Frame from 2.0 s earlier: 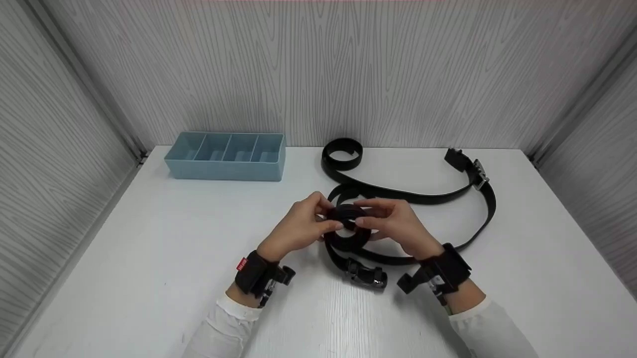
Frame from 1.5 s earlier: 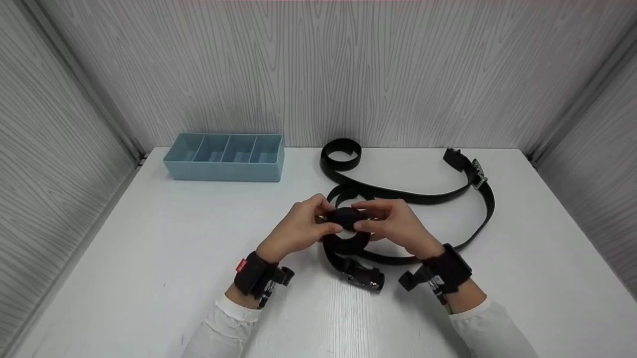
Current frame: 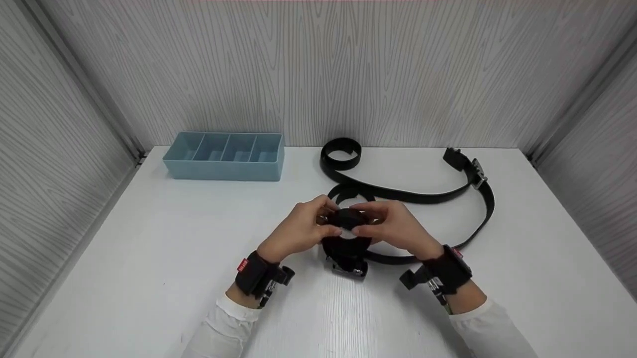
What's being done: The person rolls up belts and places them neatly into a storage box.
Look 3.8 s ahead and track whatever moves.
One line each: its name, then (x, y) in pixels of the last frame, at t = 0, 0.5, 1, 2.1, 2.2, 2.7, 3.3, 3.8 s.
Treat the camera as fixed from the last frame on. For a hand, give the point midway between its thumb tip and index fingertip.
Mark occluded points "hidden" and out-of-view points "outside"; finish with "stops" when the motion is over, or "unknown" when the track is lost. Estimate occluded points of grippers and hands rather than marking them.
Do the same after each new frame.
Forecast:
black belt with dark buckle: (346, 247) (347, 228) (339, 221) (342, 227) (342, 231) (343, 217) (303, 173) (209, 128)
left hand: (337, 217) (332, 204) (327, 196) (332, 194) (337, 203) (342, 200) (297, 154) (202, 111)
right hand: (347, 215) (353, 200) (350, 204) (346, 205) (343, 207) (350, 198) stops

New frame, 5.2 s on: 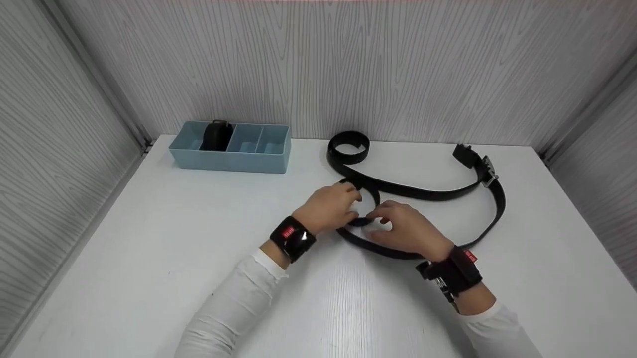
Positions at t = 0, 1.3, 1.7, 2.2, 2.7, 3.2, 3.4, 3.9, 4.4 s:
black belt with silver buckle: (388, 252) (374, 274) (375, 275) (373, 275) (371, 277) (368, 278) (366, 279) (364, 279) (359, 288)
left hand: (351, 201) (351, 234) (350, 232) (357, 219) (354, 210) (353, 209) (353, 210) (357, 214) (347, 198)
right hand: (363, 221) (366, 229) (373, 213) (374, 196) (369, 191) (360, 195) (360, 197) stops

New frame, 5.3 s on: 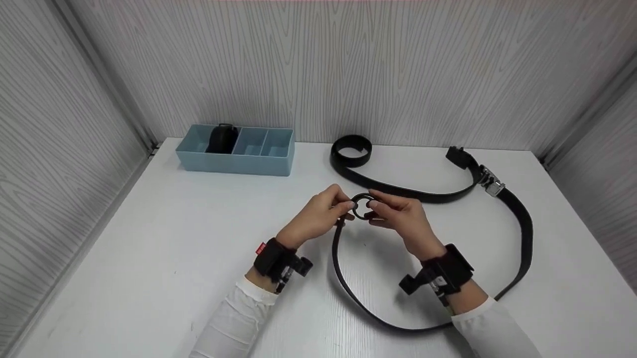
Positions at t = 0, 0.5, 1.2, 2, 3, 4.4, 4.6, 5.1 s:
black belt with silver buckle: (398, 329) (399, 325) (401, 320) (400, 314) (404, 309) (407, 307) stops

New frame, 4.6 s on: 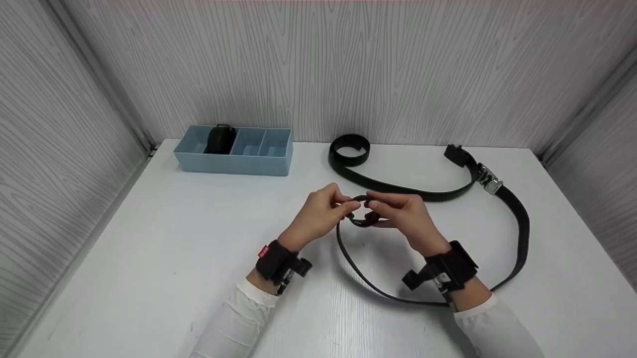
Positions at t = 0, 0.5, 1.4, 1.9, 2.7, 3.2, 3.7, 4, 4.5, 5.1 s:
black belt with silver buckle: (406, 301) (406, 301) (403, 296) (396, 286) (397, 289) (392, 283) (393, 282) (391, 279) (391, 283) (389, 274)

